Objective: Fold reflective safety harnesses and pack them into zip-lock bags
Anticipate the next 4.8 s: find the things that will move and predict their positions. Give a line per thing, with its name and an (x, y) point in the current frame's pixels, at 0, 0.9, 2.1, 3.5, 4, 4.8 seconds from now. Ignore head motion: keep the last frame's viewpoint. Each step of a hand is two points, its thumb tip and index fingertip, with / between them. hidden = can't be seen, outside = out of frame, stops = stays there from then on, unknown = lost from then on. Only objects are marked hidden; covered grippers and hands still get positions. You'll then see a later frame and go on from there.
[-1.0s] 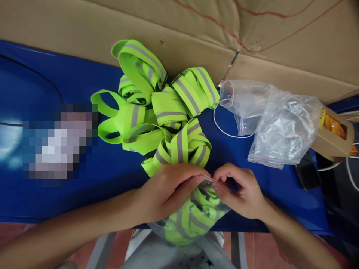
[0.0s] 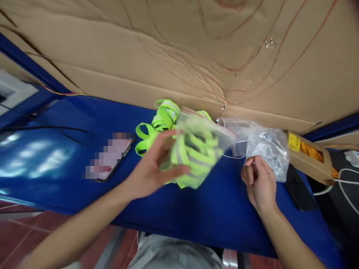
zip-lock bag with folded neon harness: (196, 149) (114, 115) stops
neon reflective harness with black buckle: (187, 164) (187, 164) (193, 164) (195, 166) (203, 172) (195, 163)
left hand: (190, 168)/(182, 134) (148, 127)/(148, 115) (196, 156)/(193, 152) (188, 176)/(183, 166) (210, 217)/(223, 203) (204, 194)/(207, 187)
right hand: (256, 154)/(246, 164) (225, 169)/(221, 177) (206, 213)/(215, 157) (216, 184)/(210, 183) (216, 203)/(215, 207) (208, 193)/(210, 169)

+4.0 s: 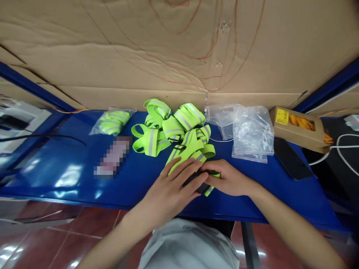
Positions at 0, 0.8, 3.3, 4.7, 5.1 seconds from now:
neon reflective harness with black buckle: (194, 157) (188, 151) hidden hidden hidden
left hand: (198, 191)/(207, 177) (193, 174)/(195, 168) unknown
right hand: (200, 177)/(201, 182) (199, 174)/(195, 152) unknown

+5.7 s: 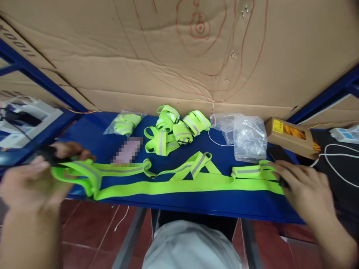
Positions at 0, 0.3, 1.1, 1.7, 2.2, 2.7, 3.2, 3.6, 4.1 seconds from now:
neon reflective harness with black buckle: (188, 176) (198, 176) (200, 179) (196, 183) (201, 173) (203, 178) (206, 181) (207, 181) (212, 186)
right hand: (285, 177)/(273, 165) (253, 176)/(234, 164) (272, 170)/(275, 164) (295, 163)/(296, 169) (294, 163)/(296, 159) (282, 189)/(283, 174) (225, 198)/(210, 178) (218, 191)/(211, 178) (231, 197)/(215, 166)

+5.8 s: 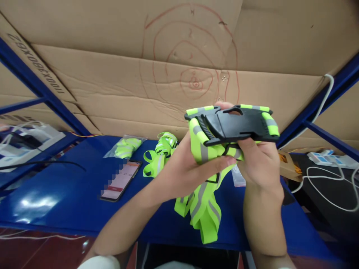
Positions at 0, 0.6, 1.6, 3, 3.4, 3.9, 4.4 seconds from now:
neon reflective harness with black buckle: (222, 146) (202, 155) (199, 144) (202, 136) (203, 133) (190, 123) (187, 122)
left hand: (240, 161)/(234, 149) (222, 152)/(218, 157) (205, 124)/(218, 133) (204, 137)/(202, 123) (201, 125)/(212, 124) (183, 119)/(179, 108) (188, 123)/(177, 100)
right hand: (235, 130)/(213, 127) (217, 134)/(211, 120) (205, 147)/(194, 130) (204, 134)/(206, 118) (210, 131)/(209, 117) (195, 135)/(195, 120) (185, 147)/(179, 139)

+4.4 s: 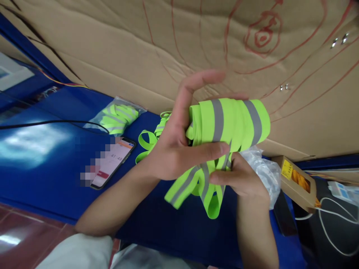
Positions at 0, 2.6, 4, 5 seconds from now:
neon reflective harness with black buckle: (224, 134) (222, 145) (239, 153) (261, 245)
left hand: (234, 147)/(221, 76) (222, 164)/(229, 133) (253, 172)/(244, 130) (239, 253)/(240, 218)
right hand: (207, 181)/(195, 146) (233, 142)/(239, 118) (255, 150)/(243, 138) (261, 247)/(254, 228)

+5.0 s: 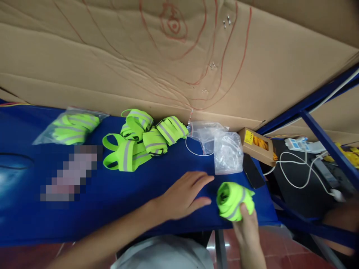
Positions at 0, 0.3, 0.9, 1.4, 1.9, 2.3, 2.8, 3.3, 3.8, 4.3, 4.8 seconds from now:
neon reflective harness with black buckle: (234, 200) (259, 200) (232, 193) (217, 191) (212, 180) (211, 176) (212, 173) (212, 178) (204, 183) (207, 185) (196, 197)
clear zip-lock bag: (228, 153) (223, 151) (189, 187) (179, 189) (176, 188) (174, 187) (171, 187) (170, 191) (169, 191) (172, 189) (167, 192)
left hand: (209, 207)/(211, 183) (215, 171)/(225, 169) (209, 211)/(216, 172) (211, 212)/(208, 175) (212, 201)/(203, 166) (213, 202)/(199, 162) (207, 198)/(194, 159) (207, 201)/(191, 161) (208, 201)/(197, 163) (203, 200)/(206, 164) (192, 193)/(196, 182)
right hand: (233, 201)/(230, 190) (265, 200)/(263, 193) (236, 190)/(234, 184) (215, 194)/(216, 180) (209, 177)/(213, 169) (209, 173)/(214, 166) (212, 169)/(218, 163) (211, 178)/(218, 171) (200, 184)/(204, 177) (203, 185)/(205, 177) (205, 200)/(198, 189)

